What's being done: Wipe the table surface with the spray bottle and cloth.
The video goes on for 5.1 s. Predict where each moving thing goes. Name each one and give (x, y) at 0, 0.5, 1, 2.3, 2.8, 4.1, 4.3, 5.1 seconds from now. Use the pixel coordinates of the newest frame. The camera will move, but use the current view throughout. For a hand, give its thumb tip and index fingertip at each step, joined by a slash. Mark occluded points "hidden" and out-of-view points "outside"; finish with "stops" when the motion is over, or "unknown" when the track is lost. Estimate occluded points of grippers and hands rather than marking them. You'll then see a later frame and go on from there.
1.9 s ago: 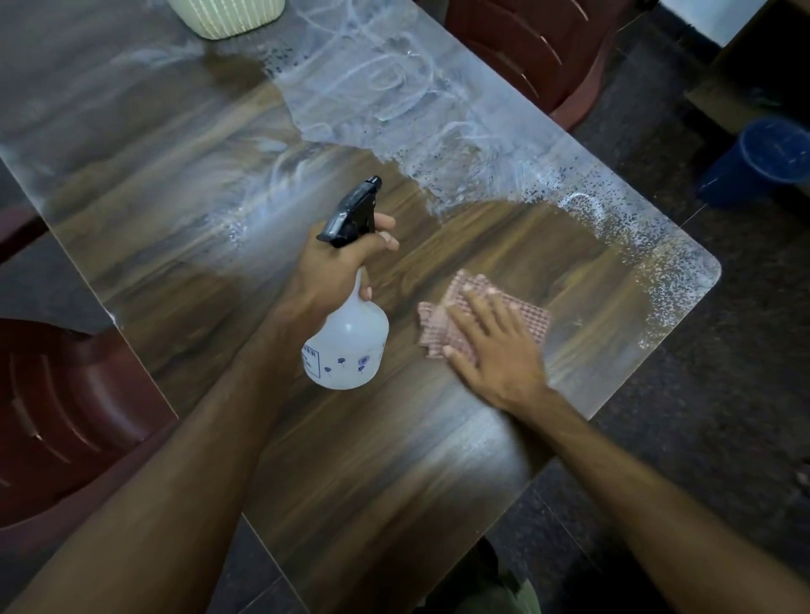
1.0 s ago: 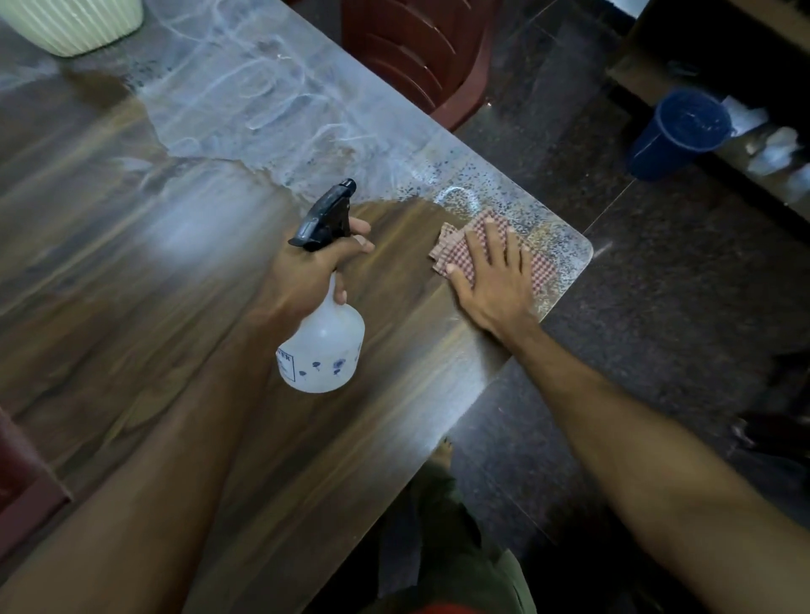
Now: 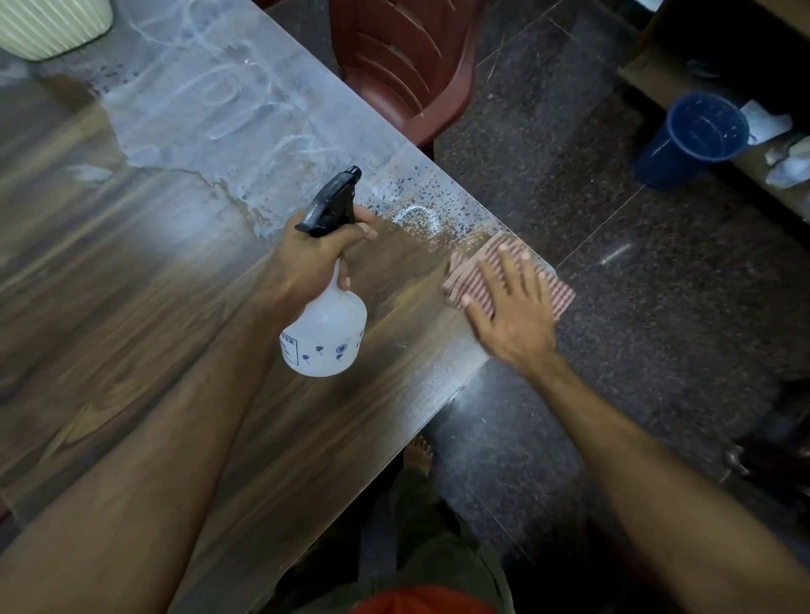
white spray bottle with black nozzle: (325, 314) (330, 307) (312, 329) (306, 327) (256, 288) (259, 258) (267, 252) (267, 305)
red and white checkered cloth: (508, 280) (440, 292) (413, 242) (447, 298) (391, 213) (409, 207) (413, 206) (410, 199)
left hand: (364, 225)/(371, 221) (365, 220)/(369, 215) (340, 241)/(345, 238) (337, 233)/(342, 229) (277, 201)/(283, 195) (280, 171)/(279, 183) (272, 159)/(274, 175) (263, 219)/(264, 232)
right hand: (468, 295)/(487, 258) (405, 325)/(412, 282) (378, 268)/(386, 226) (413, 331)/(420, 285) (353, 235)/(368, 197) (375, 225)/(393, 186) (378, 228)/(393, 187) (382, 227)/(389, 186)

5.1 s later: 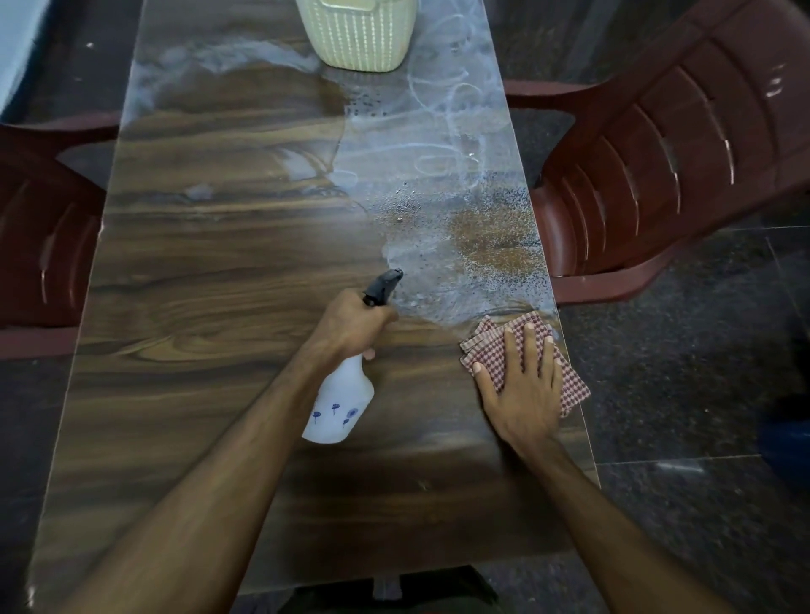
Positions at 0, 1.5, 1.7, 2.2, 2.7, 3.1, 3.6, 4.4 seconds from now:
white spray bottle with black nozzle: (344, 385) (285, 322) (279, 306) (263, 293) (292, 284) (364, 278) (402, 272) (362, 272)
red and white checkered cloth: (523, 362) (394, 317) (452, 324) (371, 305) (411, 229) (510, 256) (499, 264) (503, 195)
left hand: (392, 314)/(386, 323) (316, 242)/(321, 238) (310, 229)/(317, 226) (295, 218)/(303, 215) (323, 208)/(329, 206) (389, 201)/(395, 199) (415, 193)/(418, 191) (368, 193)/(370, 191)
right hand: (481, 368)/(512, 334) (351, 343)/(370, 298) (412, 344)/(431, 305) (327, 332)/(342, 287) (370, 244)/(392, 211) (480, 277)/(487, 242) (475, 293)/(468, 256) (472, 209)/(484, 178)

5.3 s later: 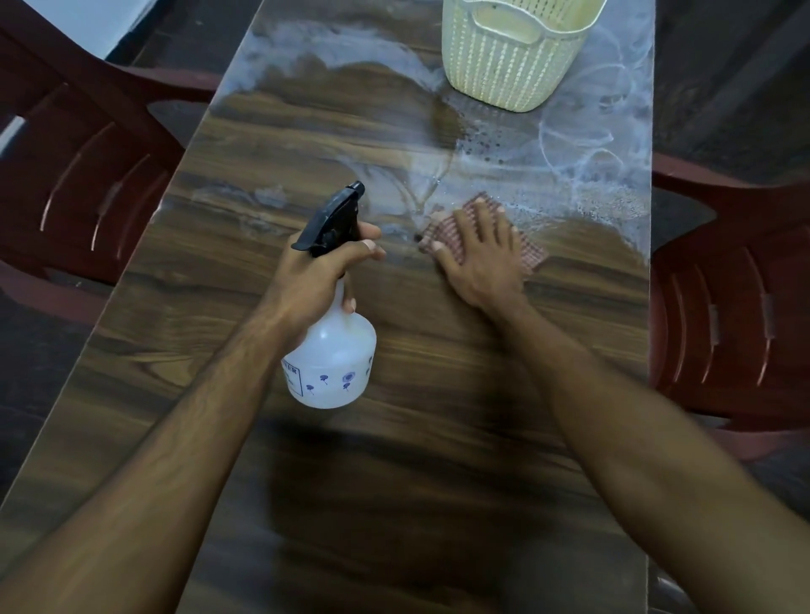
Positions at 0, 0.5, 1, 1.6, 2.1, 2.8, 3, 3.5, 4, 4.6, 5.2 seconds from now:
white spray bottle with black nozzle: (332, 339) (301, 322) (286, 319) (313, 318) (372, 329) (449, 322) (471, 329) (509, 350) (543, 342) (548, 334) (536, 337)
red and white checkered cloth: (481, 238) (408, 252) (451, 292) (523, 295) (492, 197) (508, 191) (590, 224) (606, 210) (625, 221) (629, 248) (581, 268)
left hand: (368, 245)/(375, 240) (338, 229)/(348, 221) (320, 227)/(330, 221) (354, 227)/(365, 221) (408, 241)/(417, 236) (482, 230)/(485, 223) (503, 237)/(508, 232) (538, 257)/(539, 251) (575, 250)/(577, 247) (582, 243)/(580, 241) (560, 242)/(559, 240)
right hand: (438, 245)/(463, 213) (362, 263)/(384, 224) (408, 301)/(436, 262) (481, 293)/(512, 261) (455, 203)/(473, 172) (473, 197)/(482, 168) (553, 230)/(565, 198) (568, 214)/(584, 183) (594, 230)/(607, 197) (600, 262)/(603, 224) (551, 294)/(547, 251)

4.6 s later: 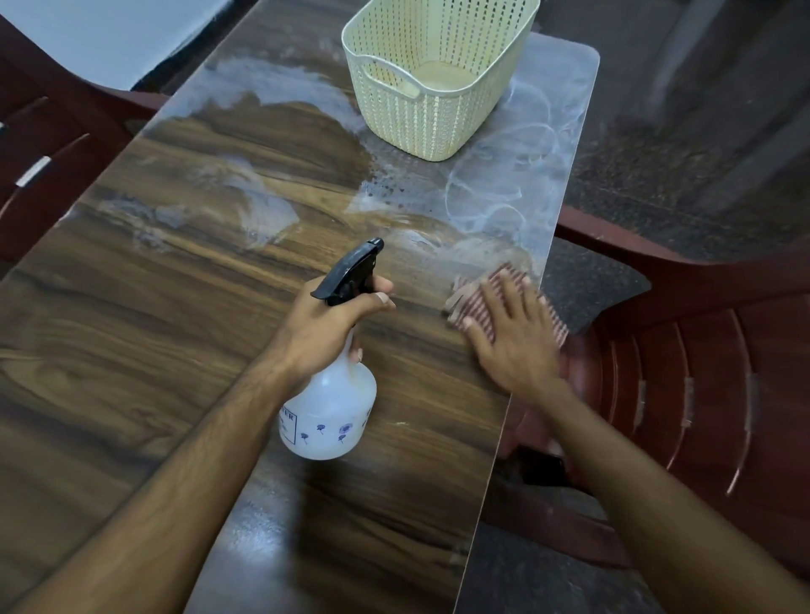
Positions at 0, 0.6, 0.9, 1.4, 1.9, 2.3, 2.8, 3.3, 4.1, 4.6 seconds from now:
white spray bottle with black nozzle: (330, 389) (316, 389) (294, 392) (282, 381) (279, 416) (274, 491) outside outside outside outside
red and white checkered cloth: (505, 309) (448, 323) (473, 249) (456, 317) (411, 280) (409, 341) (429, 525) outside outside outside
left hand: (383, 298)/(389, 296) (359, 295)/(367, 292) (343, 301)/(345, 297) (320, 288)/(329, 284) (315, 314)/(322, 307) (317, 370)/(325, 361) outside outside unknown
right hand: (469, 319)/(487, 280) (410, 346)/(420, 300) (432, 252)/(458, 220) (420, 336)/(429, 294) (375, 290)/(379, 262) (397, 343)/(396, 322) (425, 529)/(411, 472) outside outside outside

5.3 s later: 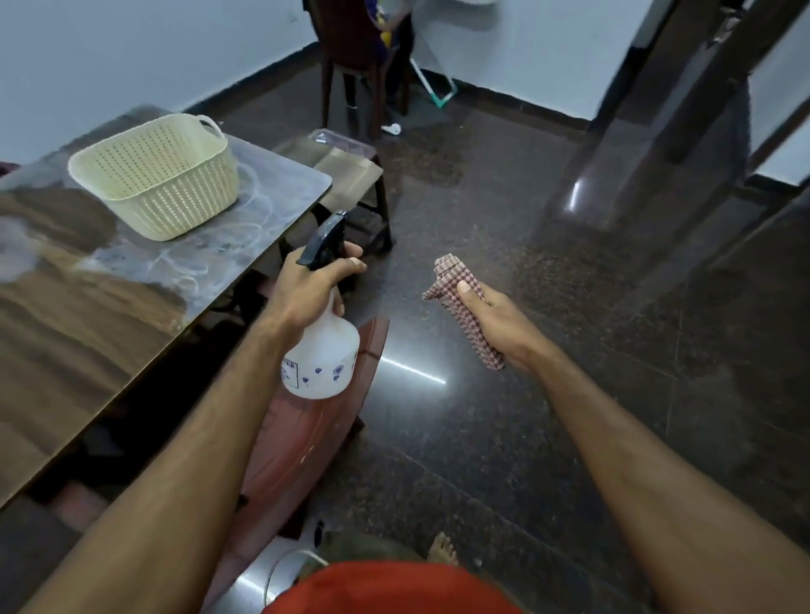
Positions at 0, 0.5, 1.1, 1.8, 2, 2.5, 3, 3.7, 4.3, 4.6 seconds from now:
white spray bottle with black nozzle: (321, 338) (336, 299) (327, 248) (307, 228) (278, 221) (161, 167) (124, 179) (152, 232) outside outside
red and white checkered cloth: (463, 305) (447, 250) (389, 193) (325, 167) (297, 162) (195, 123) (148, 168) (207, 224) outside outside
left hand: (352, 261)/(357, 260) (355, 220)/(355, 218) (330, 165)/(329, 167) (290, 135)/(289, 137) (258, 120)/(254, 123) (128, 59)/(126, 61) (90, 92)/(85, 98) (151, 161)/(105, 163) (66, 175)/(53, 184) (76, 183)/(93, 186)
right hand: (454, 281)/(442, 283) (438, 232)/(426, 239) (382, 166)/(371, 177) (319, 123)/(316, 145) (290, 115)/(287, 132) (174, 64)/(175, 85) (132, 118)/(137, 132) (171, 178)/(169, 183) (173, 108)/(176, 107) (180, 118)/(189, 114)

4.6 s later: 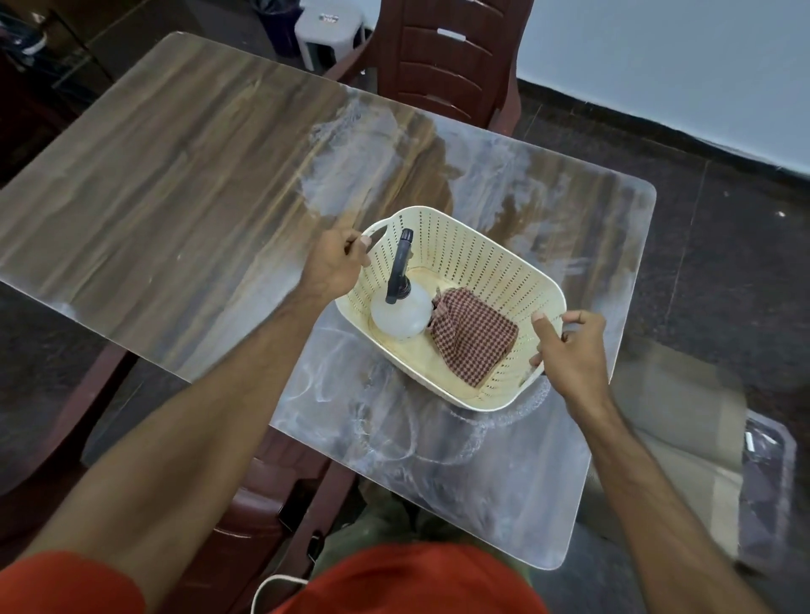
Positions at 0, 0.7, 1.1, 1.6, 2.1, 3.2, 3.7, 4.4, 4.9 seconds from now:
white spray bottle with black nozzle: (400, 299) (400, 299) (400, 299) (400, 299) (400, 299) (266, 198) (230, 161) (268, 300) (311, 458)
red and white checkered cloth: (472, 334) (472, 334) (472, 334) (472, 334) (472, 334) (304, 192) (265, 108) (355, 155) (430, 281)
cream plastic basket: (448, 309) (341, 219) (293, 179) stops
left hand: (365, 238)/(372, 254) (222, 213)/(237, 217) (182, 190)/(195, 194) (184, 180)/(198, 182) (248, 196)/(230, 178) (266, 184)/(250, 184) (238, 141)/(222, 140) (266, 225)/(249, 214) (324, 385)/(299, 384)
right hand: (538, 312)/(562, 317) (424, 170)/(426, 164) (351, 120)/(341, 106) (337, 117)/(338, 107) (321, 126)/(322, 107) (312, 195)/(308, 184) (278, 109)/(289, 110) (363, 140)/(362, 139) (428, 271)/(428, 273)

